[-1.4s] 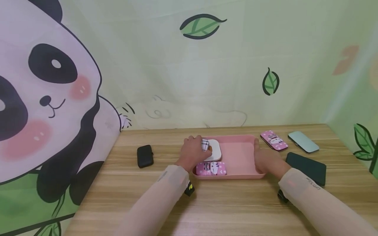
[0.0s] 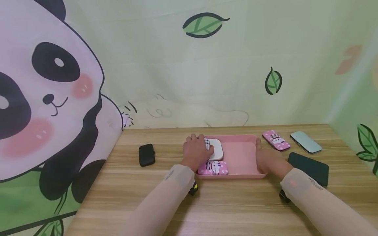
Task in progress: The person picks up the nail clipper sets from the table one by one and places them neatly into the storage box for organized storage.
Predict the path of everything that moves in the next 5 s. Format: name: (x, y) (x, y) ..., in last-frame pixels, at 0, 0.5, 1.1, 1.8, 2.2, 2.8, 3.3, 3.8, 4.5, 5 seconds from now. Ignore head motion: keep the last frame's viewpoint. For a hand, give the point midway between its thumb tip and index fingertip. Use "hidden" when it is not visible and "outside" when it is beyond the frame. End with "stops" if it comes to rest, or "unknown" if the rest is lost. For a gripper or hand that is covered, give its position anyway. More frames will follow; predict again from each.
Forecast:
left hand: (203, 142) (203, 142) (202, 142) (205, 142) (204, 141) (197, 139) (184, 140) (170, 144) (158, 146) (153, 148)

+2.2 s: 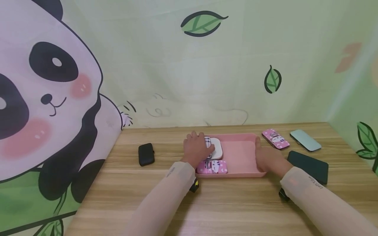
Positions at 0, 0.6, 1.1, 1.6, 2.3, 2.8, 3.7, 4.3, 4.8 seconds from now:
left hand: (204, 140) (196, 138) (183, 139) (169, 144) (158, 145) (152, 147) stops

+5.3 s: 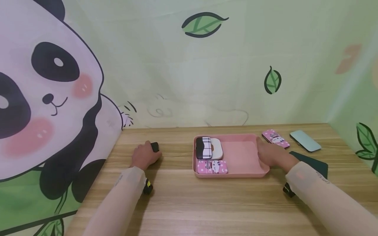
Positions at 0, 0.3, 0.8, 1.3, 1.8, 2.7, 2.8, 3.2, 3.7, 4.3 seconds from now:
small black nail clipper case: (152, 151) (157, 148) (165, 144) (174, 140) (187, 139) (212, 139) (213, 140) (216, 140) (220, 142) (222, 144)
left hand: (155, 147) (160, 144) (168, 141) (175, 137) (188, 137) (210, 136) (211, 136) (214, 137) (217, 138) (219, 139)

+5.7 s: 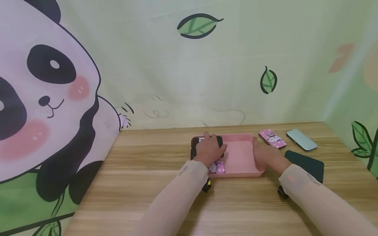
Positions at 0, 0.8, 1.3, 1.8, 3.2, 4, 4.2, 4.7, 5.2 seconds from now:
left hand: (215, 140) (212, 139) (207, 139) (201, 139) (193, 140) (190, 139) (191, 138) (194, 134) (196, 131)
right hand: (248, 145) (248, 146) (248, 145) (248, 145) (247, 145) (246, 142) (244, 141) (239, 133) (238, 127)

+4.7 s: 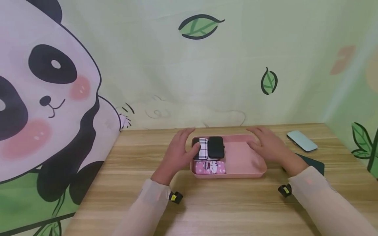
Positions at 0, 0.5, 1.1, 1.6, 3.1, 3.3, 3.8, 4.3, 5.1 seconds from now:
left hand: (195, 134) (197, 132) (204, 135) (204, 142) (197, 140) (196, 136) (191, 129) (190, 134) (193, 147)
right hand: (240, 134) (239, 128) (242, 131) (251, 137) (256, 137) (257, 136) (257, 136) (256, 137) (253, 137)

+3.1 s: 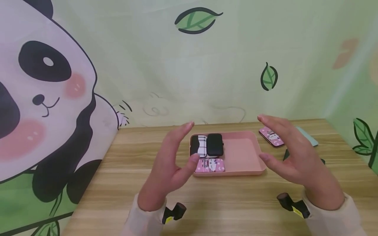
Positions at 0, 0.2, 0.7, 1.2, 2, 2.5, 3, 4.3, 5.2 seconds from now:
left hand: (194, 140) (193, 135) (189, 127) (188, 132) (191, 145) stops
right hand: (255, 136) (256, 135) (256, 135) (254, 135) (252, 135) (249, 135) (249, 131) (273, 150) (276, 158)

